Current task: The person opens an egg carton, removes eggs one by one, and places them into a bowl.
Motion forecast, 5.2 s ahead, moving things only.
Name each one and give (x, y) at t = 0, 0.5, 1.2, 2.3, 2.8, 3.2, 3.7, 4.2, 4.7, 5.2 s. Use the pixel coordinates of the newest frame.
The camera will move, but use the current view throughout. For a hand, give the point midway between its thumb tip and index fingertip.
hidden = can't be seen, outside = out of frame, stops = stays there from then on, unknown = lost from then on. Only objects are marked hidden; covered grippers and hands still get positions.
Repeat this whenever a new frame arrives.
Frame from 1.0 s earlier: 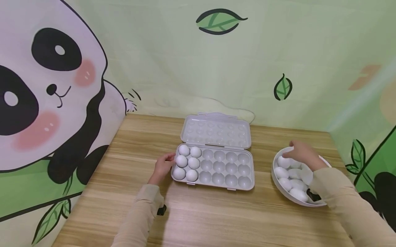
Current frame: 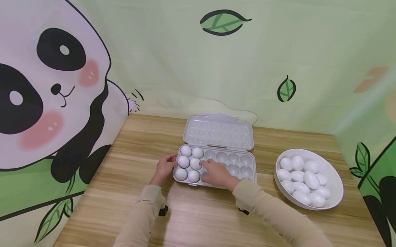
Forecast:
white egg: (194, 176) (192, 175) (192, 174) (233, 150) (271, 146) (292, 149) (301, 159) (300, 162) stops
right hand: (199, 166) (188, 172) (188, 172) (227, 148) (262, 142) (282, 145) (290, 154) (289, 157) stops

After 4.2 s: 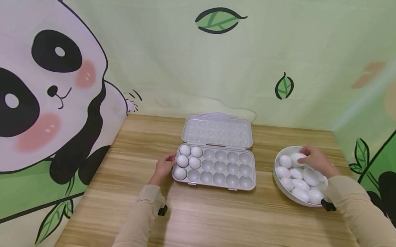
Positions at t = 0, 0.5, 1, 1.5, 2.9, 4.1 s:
right hand: (288, 154) (288, 155) (287, 156) (287, 157) (224, 149) (191, 159)

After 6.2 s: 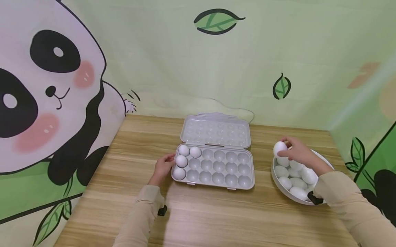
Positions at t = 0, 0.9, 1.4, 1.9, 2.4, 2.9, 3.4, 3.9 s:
white egg: (280, 150) (292, 170) (292, 171) (292, 171) (291, 172) (291, 172) (291, 172) hidden
right hand: (269, 146) (282, 166) (282, 168) (282, 170) (282, 171) (281, 171) (281, 169) (254, 146)

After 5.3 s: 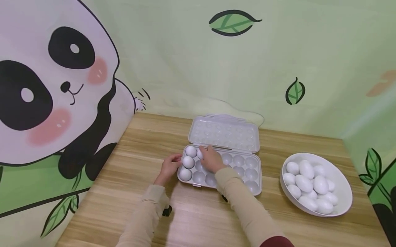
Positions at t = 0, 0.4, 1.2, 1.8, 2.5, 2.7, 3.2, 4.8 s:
white egg: (201, 153) (201, 153) (208, 143) (230, 134) (288, 137) (304, 140) (322, 153) (331, 172)
right hand: (198, 151) (200, 151) (205, 142) (225, 135) (277, 137) (290, 139) (308, 152) (318, 171)

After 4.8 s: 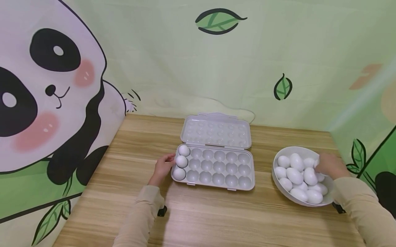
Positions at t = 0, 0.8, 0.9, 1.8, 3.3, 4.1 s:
white egg: (179, 174) (179, 174) (179, 174) (179, 174) (179, 172) (201, 159)

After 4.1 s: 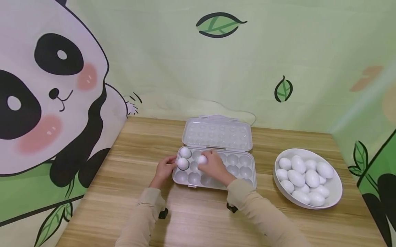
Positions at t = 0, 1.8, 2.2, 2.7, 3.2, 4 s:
white egg: (202, 161) (306, 178) (307, 180) (308, 183) (305, 186) (305, 187)
right hand: (198, 158) (294, 173) (296, 177) (297, 179) (293, 182) (293, 180)

